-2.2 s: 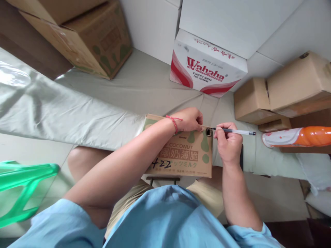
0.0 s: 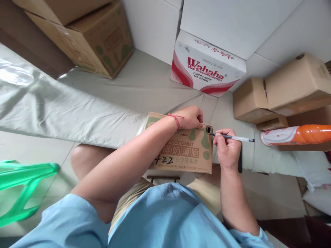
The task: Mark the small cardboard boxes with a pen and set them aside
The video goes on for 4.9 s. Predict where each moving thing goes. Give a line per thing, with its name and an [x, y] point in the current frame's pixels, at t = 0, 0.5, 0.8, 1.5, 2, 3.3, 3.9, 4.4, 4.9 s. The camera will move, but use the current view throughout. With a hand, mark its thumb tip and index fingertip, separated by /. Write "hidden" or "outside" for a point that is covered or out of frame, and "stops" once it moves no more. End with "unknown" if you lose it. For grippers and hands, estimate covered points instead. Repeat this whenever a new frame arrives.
coconut-print cardboard box marked 2422: [181, 147] [181, 146] [181, 145] [186, 146] [180, 144] [178, 146] [178, 146] [187, 158] [197, 171]
pen: [233, 137] [234, 138] [245, 144] [214, 134] stops
black smartphone: [241, 160] [241, 160] [238, 156] [236, 153] [234, 154] [228, 151] [238, 152] [240, 153] [241, 157]
left hand: [201, 127]/[201, 126] [201, 127]/[201, 126] [201, 127]/[200, 125] [164, 162]/[174, 147] [169, 164]/[174, 153] unknown
right hand: [217, 133]/[216, 135] [219, 131]/[219, 132] [234, 134]/[231, 132] [230, 151]/[240, 146] [226, 155]/[238, 157] [217, 154]/[235, 147] [230, 151]/[244, 152] [235, 152]/[242, 151] [247, 189]/[215, 162]

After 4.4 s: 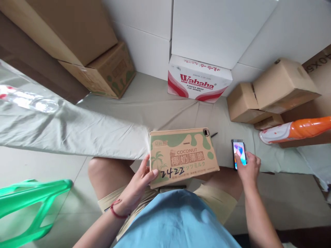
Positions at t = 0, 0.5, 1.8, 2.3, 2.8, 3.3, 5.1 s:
coconut-print cardboard box marked 2422: [186, 161] [196, 173] [244, 109] [241, 109] [239, 109] [236, 108] [237, 107]
right hand: [234, 153]/[242, 152] [242, 184]/[214, 163] [225, 125]/[268, 126] [223, 123]/[260, 127] [224, 124]/[258, 130] [220, 120]/[254, 126] [241, 168]/[243, 166]

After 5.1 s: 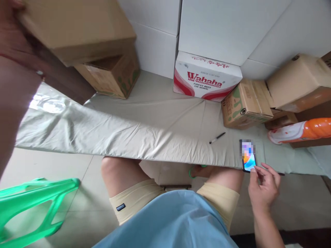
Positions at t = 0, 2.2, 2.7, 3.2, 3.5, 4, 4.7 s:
plain brown cardboard box: hidden [182, 139] [188, 139] [210, 157] [184, 148] [192, 146] [190, 154]

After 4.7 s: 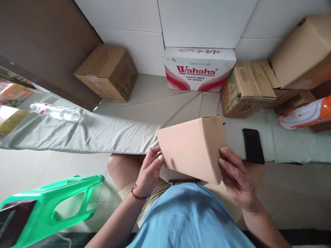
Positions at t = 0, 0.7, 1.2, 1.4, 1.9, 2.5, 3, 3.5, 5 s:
pen: [219, 127] [219, 127] [219, 127] [219, 127] [219, 127] [219, 127] [219, 127] [274, 102] [198, 121]
plain brown cardboard box: [192, 148] [196, 147] [188, 141] [190, 142] [185, 153] [187, 149] [198, 148] [202, 149] [205, 153]
left hand: [162, 156]/[162, 149] [162, 162]/[155, 153] [151, 165]/[152, 152] [163, 162]/[156, 153] [161, 158]/[164, 152] [172, 191]/[162, 165] [193, 180]/[204, 166] [191, 182]/[199, 168] [195, 180]/[201, 168]
right hand: [221, 171]/[221, 161] [234, 160]/[221, 146] [216, 162]/[215, 145] [228, 158]/[215, 150] [204, 184]/[203, 165] [199, 198]/[185, 190] [224, 129]/[218, 125] [238, 103]/[246, 101] [183, 129]/[183, 135]

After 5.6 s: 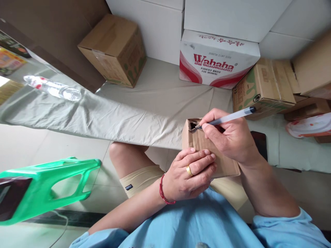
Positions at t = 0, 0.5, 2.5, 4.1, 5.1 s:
pen: [227, 118] [226, 116] [214, 126] stops
plain brown cardboard box: [209, 150] [211, 150] [168, 133] [314, 60] [314, 60]
coconut-print cardboard box: [114, 51] [114, 51] [114, 51] [116, 48] [152, 108]
left hand: [209, 179]/[218, 168] [210, 179]/[218, 169] [148, 144]/[145, 143] [128, 72]/[80, 37] [113, 126]/[126, 127]
right hand: [204, 125]/[204, 131] [198, 122]/[200, 123] [201, 134]/[196, 122] [263, 168]/[269, 165] [217, 152]/[215, 148]

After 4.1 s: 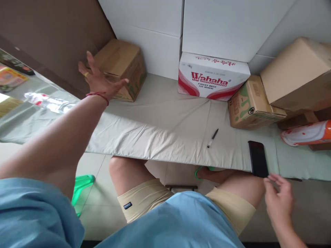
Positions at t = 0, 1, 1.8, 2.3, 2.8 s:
coconut-print cardboard box: [120, 69] [151, 138] [214, 157] [205, 162] [221, 158]
left hand: [130, 89]/[86, 60] [115, 144]/[127, 143] [168, 164]/[178, 165] unknown
right hand: [264, 179]/[270, 175] [218, 165]/[216, 160] [229, 171]/[216, 158] [268, 160]/[242, 144] [254, 155]/[234, 151]

